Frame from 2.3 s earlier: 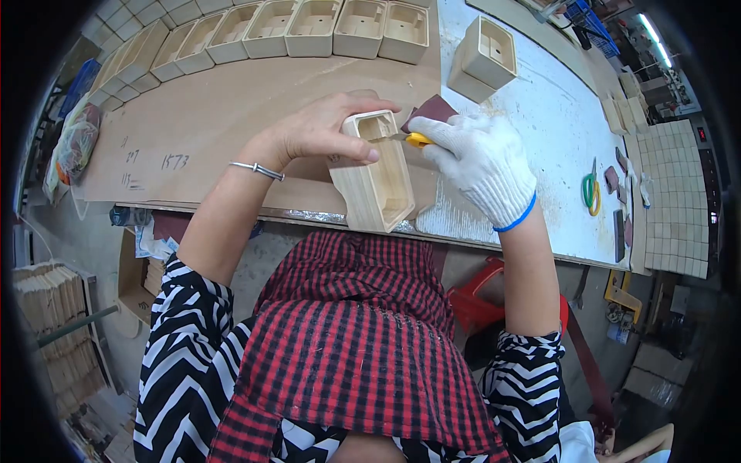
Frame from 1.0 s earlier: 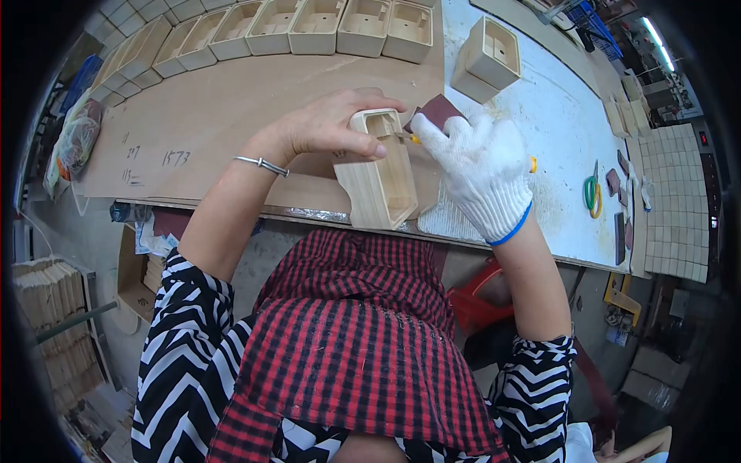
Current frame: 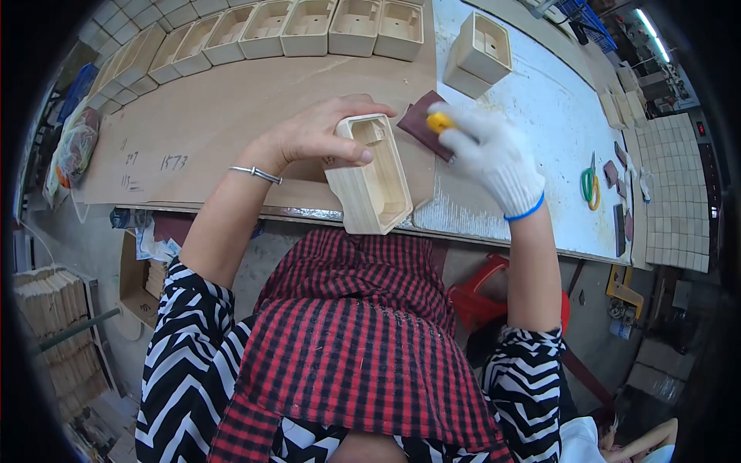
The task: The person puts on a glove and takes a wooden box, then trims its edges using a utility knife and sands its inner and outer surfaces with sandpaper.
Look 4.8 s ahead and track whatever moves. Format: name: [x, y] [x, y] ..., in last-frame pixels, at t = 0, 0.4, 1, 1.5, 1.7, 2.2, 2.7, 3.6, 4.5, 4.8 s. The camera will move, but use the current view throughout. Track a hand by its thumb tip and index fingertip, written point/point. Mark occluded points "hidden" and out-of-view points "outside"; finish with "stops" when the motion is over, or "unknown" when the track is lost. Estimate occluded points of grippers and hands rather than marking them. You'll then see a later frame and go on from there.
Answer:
hollow wooden box: [369, 174] [369, 179] [364, 182] [360, 188] [361, 183] [357, 166] stops
yellow utility knife: [440, 123] [417, 145] [426, 136] [425, 171] [449, 153] [515, 164] stops
maroon sandpaper sheet: [426, 124] [426, 124] [426, 124] [426, 124] [426, 124] [426, 124] [334, 99] [362, 146] [284, 152] [283, 153]
left hand: [364, 163]/[393, 116] [355, 169]/[393, 126] [344, 169]/[389, 130] [333, 168]/[383, 133] [334, 163]/[380, 129] [339, 189]/[324, 112] [343, 199]/[327, 118] [342, 194]/[331, 126] [341, 191]/[331, 126] unknown
right hand: [439, 146]/[430, 123] [432, 147]/[422, 124] [430, 154]/[420, 129] [428, 186]/[419, 165] [449, 173]/[444, 153] [447, 127]/[461, 87] [355, 123]/[366, 94] [417, 161]/[388, 135] [366, 182]/[343, 170] [373, 178]/[349, 166]

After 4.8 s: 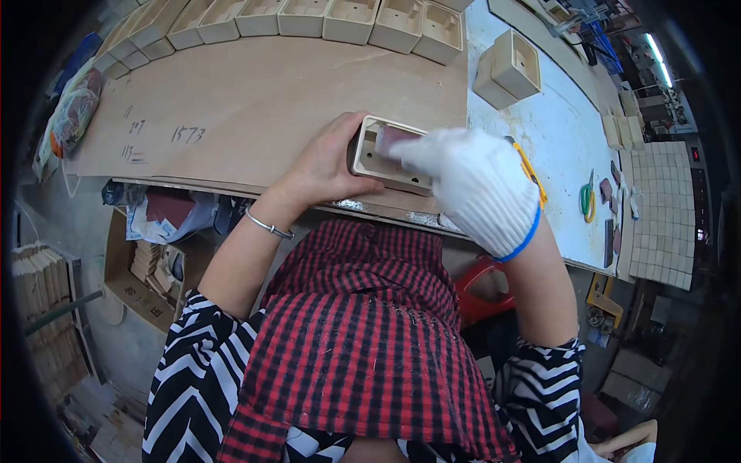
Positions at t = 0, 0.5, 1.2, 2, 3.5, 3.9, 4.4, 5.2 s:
hollow wooden box: [394, 157] [404, 157] [418, 161] [409, 159] [405, 157] [443, 151] [447, 150] [451, 155]
yellow utility knife: [529, 171] [529, 171] [529, 171] [529, 171] [529, 171] [515, 155] [476, 164] [474, 165]
maroon sandpaper sheet: [395, 142] [487, 145] [448, 249] [454, 179] [532, 164] [528, 167] [501, 176] [499, 179]
right hand: [427, 177]/[401, 161] [480, 161]/[465, 135] [426, 245]/[441, 197] [456, 163]/[456, 154] [520, 164]/[522, 154] [521, 176]/[526, 169] [487, 180]/[487, 167] [486, 180]/[487, 168]

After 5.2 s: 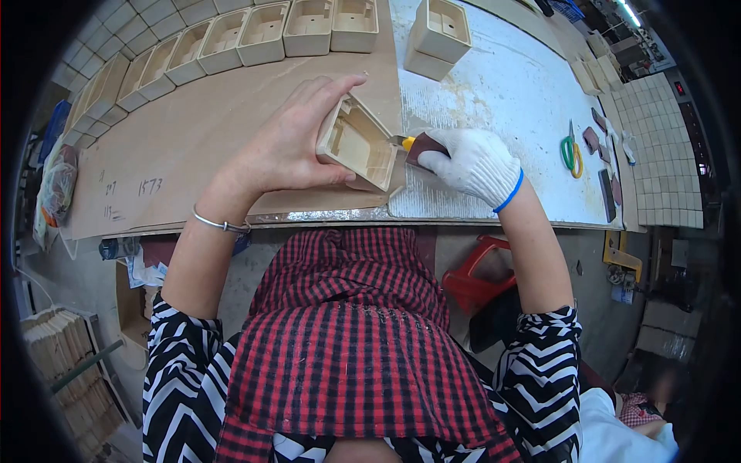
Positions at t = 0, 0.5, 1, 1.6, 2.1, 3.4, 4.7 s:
hollow wooden box: [357, 142] [361, 144] [352, 143] [325, 156] [317, 143] [301, 143] [326, 147]
yellow utility knife: [411, 145] [408, 150] [402, 153] hidden hidden [464, 130] [464, 130]
maroon sandpaper sheet: [427, 152] [426, 156] [427, 165] [397, 118] [344, 149] [291, 133] [366, 132]
right hand: [425, 157]/[429, 144] [425, 163]/[429, 150] [425, 157]/[427, 146] [411, 129]/[398, 107] [341, 130]/[330, 117] [318, 137]/[295, 115] [375, 117]/[367, 114]

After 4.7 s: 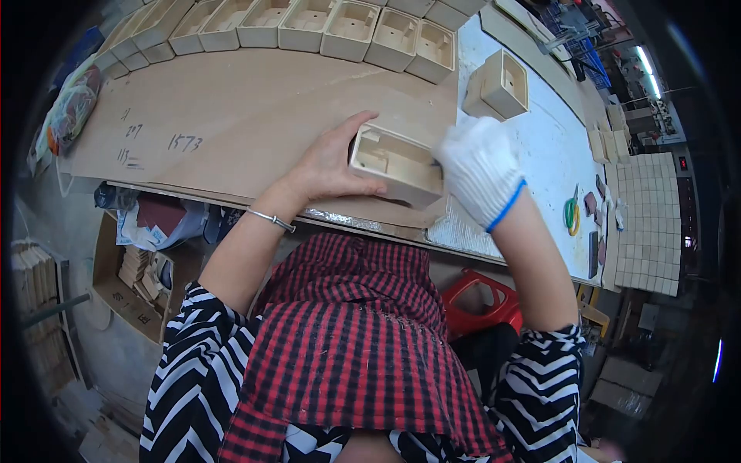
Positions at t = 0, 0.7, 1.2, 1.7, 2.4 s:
hollow wooden box: [397, 164] [370, 161] [394, 170] [400, 192] [407, 189]
maroon sandpaper sheet: [437, 163] [362, 176] [388, 178] [417, 180] [369, 263]
left hand: [379, 192]/[374, 112] [376, 198]/[378, 130] [377, 198]/[383, 134] [386, 210]/[391, 157] [381, 209]/[380, 153]
right hand: [450, 154]/[441, 147] [390, 182]/[373, 173] [436, 199]/[429, 192] [435, 205]/[425, 195] [400, 248]/[391, 231]

